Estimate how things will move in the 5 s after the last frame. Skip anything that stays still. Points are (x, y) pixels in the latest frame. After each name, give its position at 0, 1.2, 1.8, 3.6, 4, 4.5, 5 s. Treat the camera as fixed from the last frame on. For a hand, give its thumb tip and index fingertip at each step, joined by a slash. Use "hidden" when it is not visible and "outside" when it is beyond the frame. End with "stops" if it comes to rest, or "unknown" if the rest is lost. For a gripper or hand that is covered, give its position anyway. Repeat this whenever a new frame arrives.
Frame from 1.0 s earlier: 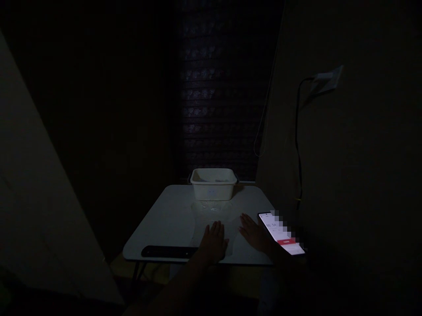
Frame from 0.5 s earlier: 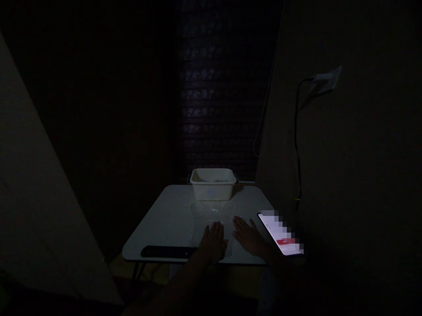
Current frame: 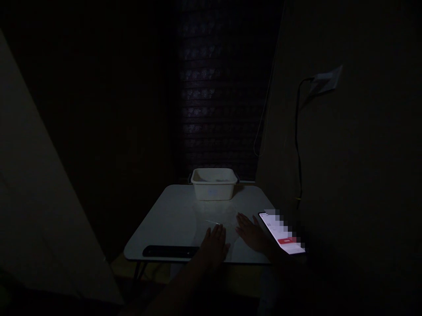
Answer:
clear plastic bag: (214, 228) (223, 228) (221, 228) (218, 228) (218, 230) (217, 230) (217, 234)
left hand: (229, 245)/(226, 231) (221, 238)/(217, 226) (206, 232)/(202, 221) (218, 233)/(217, 229) (218, 237)/(212, 224) (218, 236)/(214, 225) (222, 235)/(217, 222)
right hand: (236, 230)/(234, 219) (239, 223)/(240, 216) (243, 223)/(242, 215) (234, 226)/(231, 217) (232, 230)/(229, 219) (242, 225)/(239, 216) (228, 232)/(224, 221)

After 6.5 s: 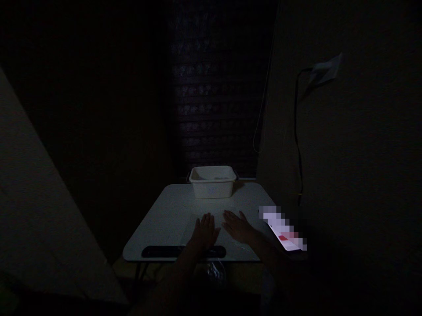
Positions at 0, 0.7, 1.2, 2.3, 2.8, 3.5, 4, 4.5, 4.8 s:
left hand: (218, 230)/(213, 218) (216, 227)/(211, 220) (216, 230)/(211, 220) (214, 227)/(206, 218) (212, 227)/(204, 223) (226, 227)/(219, 219) (226, 229)/(217, 218) (227, 225)/(217, 217) unknown
right hand: (224, 225)/(221, 216) (220, 224)/(218, 215) (225, 215)/(225, 211) (227, 218)/(228, 210) (227, 222)/(226, 212) (226, 224)/(224, 215) (232, 218)/(232, 208) (236, 221)/(234, 217) (237, 222)/(234, 215)

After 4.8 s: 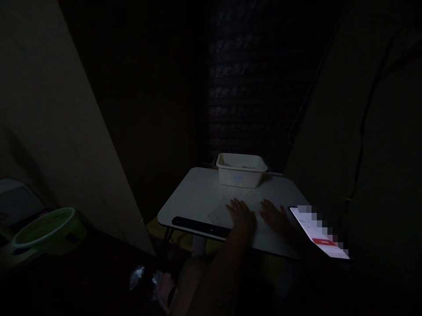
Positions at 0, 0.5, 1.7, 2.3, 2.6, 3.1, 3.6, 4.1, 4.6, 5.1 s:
right hand: (263, 213)/(259, 205) (267, 210)/(264, 203) (259, 212)/(253, 207) (257, 212)/(253, 205) (258, 213)/(258, 203) (267, 209)/(265, 199) (267, 213)/(268, 203) (253, 209)/(253, 200) (253, 211)/(252, 202) unknown

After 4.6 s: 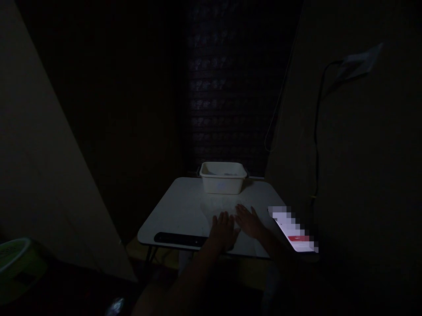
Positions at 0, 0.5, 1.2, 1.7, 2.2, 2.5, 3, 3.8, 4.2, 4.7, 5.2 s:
clear plastic bag: (228, 223) (227, 223) (223, 222) (223, 222) (223, 222) (225, 222) (224, 223) (225, 222) (222, 222) (222, 223) (219, 219)
left hand: (239, 230)/(233, 217) (238, 232)/(232, 218) (234, 230)/(226, 217) (232, 232)/(224, 218) (234, 230)/(226, 217) (236, 228)/(227, 217) (235, 231)/(227, 218) (230, 240)/(224, 227) (228, 244)/(224, 230) (228, 249)/(224, 233) (229, 250)/(223, 233)

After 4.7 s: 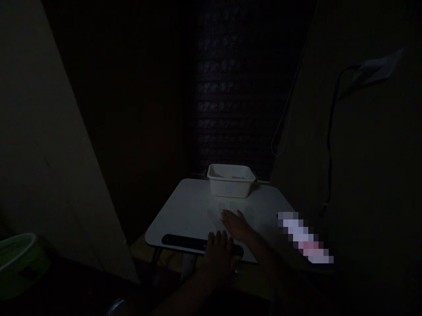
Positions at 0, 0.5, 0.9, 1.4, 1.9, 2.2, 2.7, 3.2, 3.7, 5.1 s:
clear plastic bag: (231, 227) (228, 223) (234, 226) (239, 227) (248, 233) (245, 234) (245, 235) (245, 235) (243, 235) (242, 233)
left hand: (239, 255)/(233, 239) (240, 257)/(233, 239) (242, 251)/(237, 237) (232, 235)/(222, 224) (248, 264)/(240, 241) (249, 264)/(240, 242) (250, 259)/(240, 241) (251, 261)/(240, 241) (251, 263)/(240, 242) (250, 255)/(235, 237)
right hand: (223, 221)/(220, 216) (217, 210)/(215, 207) (231, 221)/(226, 218) (242, 225)/(243, 224) (236, 226)/(231, 219) (231, 216)/(231, 210) (235, 221)/(230, 213) (232, 221)/(230, 212) (230, 212)/(231, 204) (244, 219)/(241, 210)

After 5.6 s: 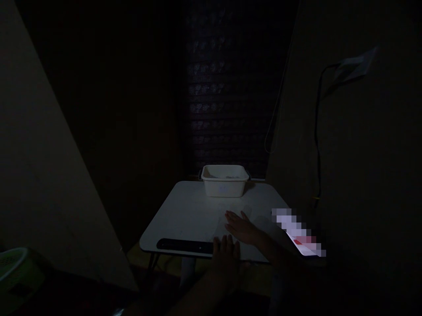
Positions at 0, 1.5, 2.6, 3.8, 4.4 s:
left hand: (249, 261)/(240, 243) (249, 258)/(237, 241) (250, 255)/(239, 241) (251, 253)/(239, 241) (253, 253)/(239, 241)
right hand: (227, 226)/(224, 216) (238, 216)/(236, 211) (236, 217)/(235, 209) (237, 214)/(235, 209) (238, 225)/(233, 217)

